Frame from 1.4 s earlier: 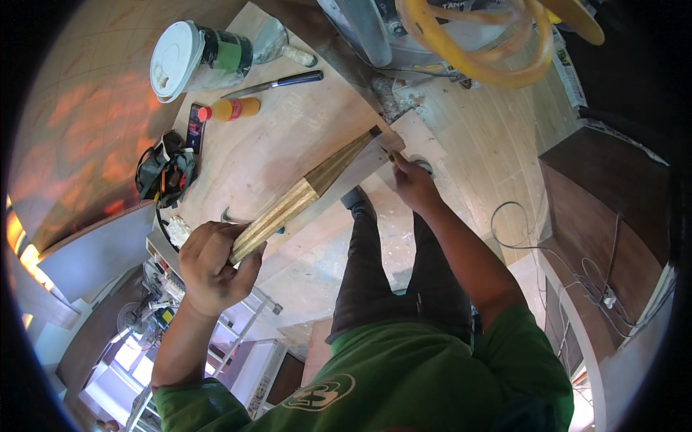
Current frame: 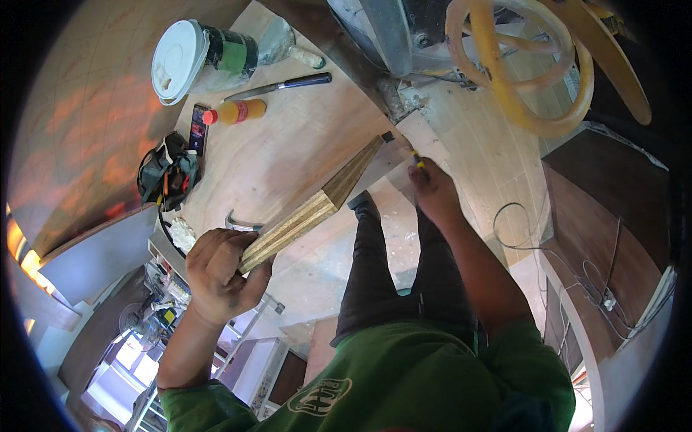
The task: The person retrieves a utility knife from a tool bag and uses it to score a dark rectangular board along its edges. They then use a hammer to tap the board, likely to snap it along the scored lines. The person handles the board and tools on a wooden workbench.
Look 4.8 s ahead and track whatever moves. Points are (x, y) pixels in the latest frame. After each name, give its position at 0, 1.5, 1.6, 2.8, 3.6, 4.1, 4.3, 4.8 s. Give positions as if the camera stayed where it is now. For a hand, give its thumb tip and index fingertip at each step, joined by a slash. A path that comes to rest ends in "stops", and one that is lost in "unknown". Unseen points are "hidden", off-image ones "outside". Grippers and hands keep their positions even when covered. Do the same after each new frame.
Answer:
dark laminated plywood board: (324, 197) (329, 233) (330, 234) (347, 221) (368, 271) (374, 207) (368, 194) (353, 176)
yellow utility knife: (417, 161) (459, 191) (460, 190) (463, 191) (469, 157) (466, 149) (467, 142) (453, 140)
left hand: (264, 253)/(250, 248) (279, 312)/(271, 292) (281, 313)/(273, 294) (284, 310)/(279, 291) (321, 329)/(331, 317) (332, 280)/(342, 274) (305, 241)/(309, 234) (294, 225)/(298, 218)
right hand: (412, 170)/(417, 163) (450, 201)/(457, 202) (450, 201)/(457, 202) (451, 200)/(457, 202) (457, 160)/(449, 163) (451, 156)/(458, 155) (452, 149)/(455, 148) (436, 150)/(442, 148)

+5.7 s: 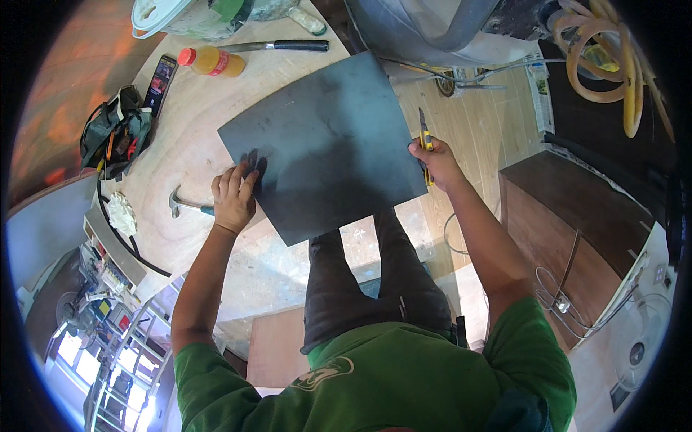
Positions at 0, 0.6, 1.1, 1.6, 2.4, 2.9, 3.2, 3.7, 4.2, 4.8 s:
yellow utility knife: (426, 146) (431, 155) (437, 182) (373, 128) (185, 123) stops
claw hammer with teal handle: (195, 205) (195, 205) (195, 205) (195, 205) (195, 205) (180, 214) (253, 152) (390, 60) (377, 45) (381, 52)
left hand: (248, 189)/(253, 170) (287, 134)/(277, 115) (288, 134)/(277, 113) (294, 135)/(281, 115) (310, 133)/(298, 112) (304, 134)/(294, 115) (297, 134)/(286, 113) (284, 134)/(272, 112) stops
right hand: (409, 147)/(412, 147) (416, 157)/(417, 158) (427, 180)/(425, 180) (381, 146)/(380, 126) (204, 193)/(208, 188) (184, 217)/(188, 209) (256, 161)/(265, 159) (396, 63)/(394, 72) (381, 41)/(383, 57) (386, 52)/(389, 69)

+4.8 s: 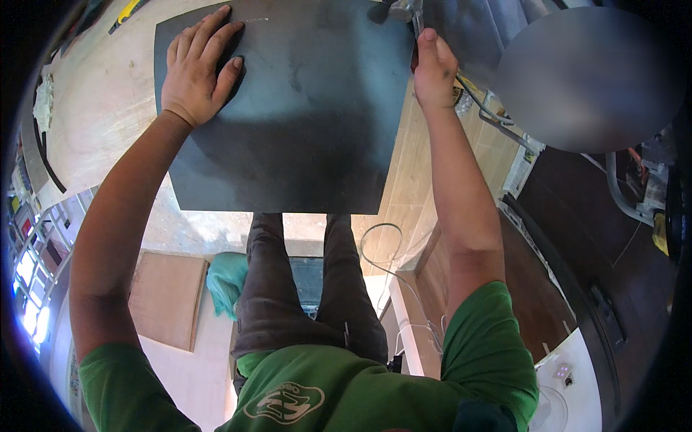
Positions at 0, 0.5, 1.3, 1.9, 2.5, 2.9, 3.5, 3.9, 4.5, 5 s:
dark laminated plywood board: (283, 103) (283, 103) (283, 103) (283, 103) (283, 103) (279, 100) (277, 101) (274, 116) (281, 239) (320, 318)
claw hammer with teal handle: (417, 27) (410, 77) (393, 151) (376, 205) (412, 218) (405, 194) (411, 149) (418, 143) (420, 265) (478, 285)
right hand: (426, 29)/(414, 50) (417, 78)/(406, 94) (399, 153)/(389, 159) (381, 207)/(376, 208) (396, 213)/(389, 222) (398, 174)/(390, 166) (401, 125)/(397, 112) (412, 114)/(410, 111) (437, 246)/(424, 238) (472, 279)/(458, 262)

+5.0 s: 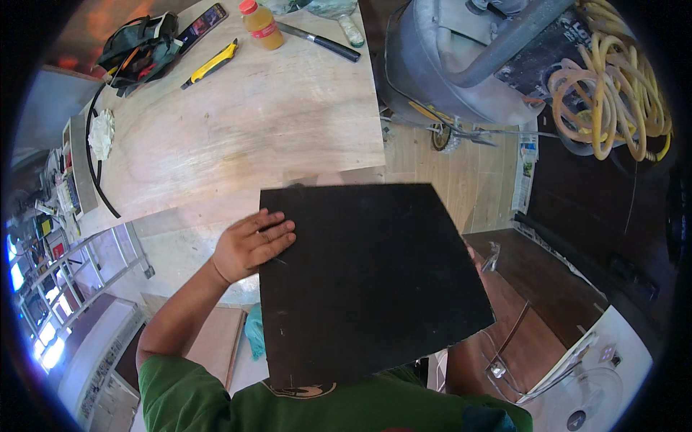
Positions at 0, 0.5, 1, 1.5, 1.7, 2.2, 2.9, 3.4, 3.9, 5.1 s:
dark laminated plywood board: (362, 275) (335, 187) (322, 149) (317, 143) (318, 141) (320, 149) stops
claw hammer with teal handle: (488, 262) (458, 191) (434, 161) (424, 160) (426, 166) (440, 166) (395, 65) (403, 66) (404, 104) (397, 166)
left hand: (277, 248)/(289, 235) (247, 176)/(258, 159) (238, 142)/(256, 122) (229, 133)/(255, 115) (224, 131)/(251, 110) (322, 99)/(319, 76) stops
right hand: (481, 258)/(464, 244) (441, 189)/(433, 173) (414, 161)/(408, 145) (406, 158)/(399, 144) (413, 159)/(407, 146) (428, 175)/(428, 180) (407, 63)/(392, 76) (402, 69)/(395, 76) (409, 103)/(399, 120) (404, 153)/(399, 169)

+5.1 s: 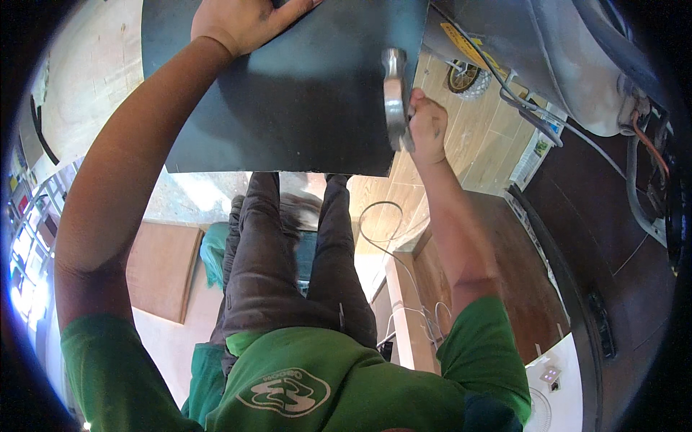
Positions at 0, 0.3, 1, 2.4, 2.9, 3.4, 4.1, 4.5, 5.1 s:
claw hammer with teal handle: (400, 105) (392, 150) (382, 176) (401, 212) (429, 176) (437, 141) (425, 183) (435, 178) outside
right hand: (416, 90)/(402, 110) (404, 133)/(394, 152) (393, 159)/(383, 172) (402, 215)/(388, 226) (426, 175)/(408, 188) (439, 138)/(422, 151) (428, 181)/(412, 194) (434, 177)/(417, 191) (351, 17)/(367, 15)

